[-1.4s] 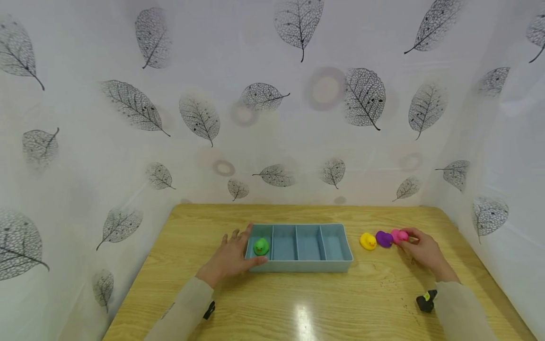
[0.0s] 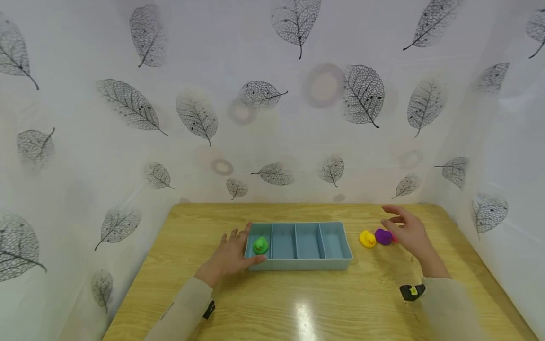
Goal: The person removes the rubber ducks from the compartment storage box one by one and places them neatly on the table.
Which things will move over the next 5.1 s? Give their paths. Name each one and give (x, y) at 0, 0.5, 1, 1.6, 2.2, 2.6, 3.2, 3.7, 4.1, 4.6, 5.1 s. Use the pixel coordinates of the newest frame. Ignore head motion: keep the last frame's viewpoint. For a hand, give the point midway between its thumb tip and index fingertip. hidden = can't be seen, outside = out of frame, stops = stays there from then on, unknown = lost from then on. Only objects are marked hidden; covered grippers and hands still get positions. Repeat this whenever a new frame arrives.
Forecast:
right hand: (382, 214) (340, 214) (300, 223) (276, 233) (264, 240) (262, 242) (259, 244) (257, 244) (257, 246) (256, 247) (258, 238)

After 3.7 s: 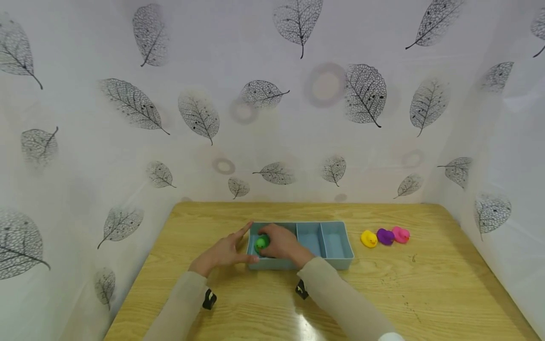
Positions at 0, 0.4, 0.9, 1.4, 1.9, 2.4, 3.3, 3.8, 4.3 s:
green rubber duck: (262, 243) (261, 244) (261, 243) (263, 236) (268, 227) (276, 222) (291, 215) (303, 213) (318, 212)
right hand: (259, 243) (258, 246) (258, 246) (259, 238) (265, 229) (270, 226) (288, 217) (299, 215) (315, 213)

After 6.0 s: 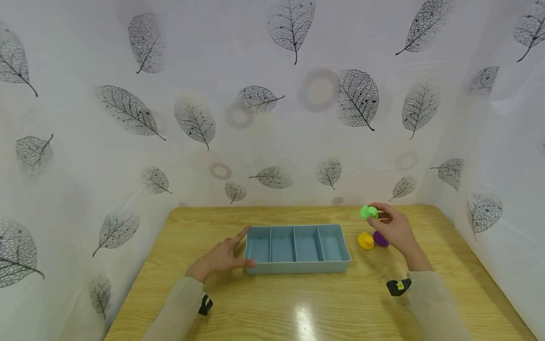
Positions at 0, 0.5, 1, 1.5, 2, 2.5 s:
green rubber duck: (370, 212) (389, 216) (402, 220) (413, 224) (415, 229) (414, 231)
right hand: (369, 212) (389, 214) (402, 220) (414, 225) (420, 229) (418, 230)

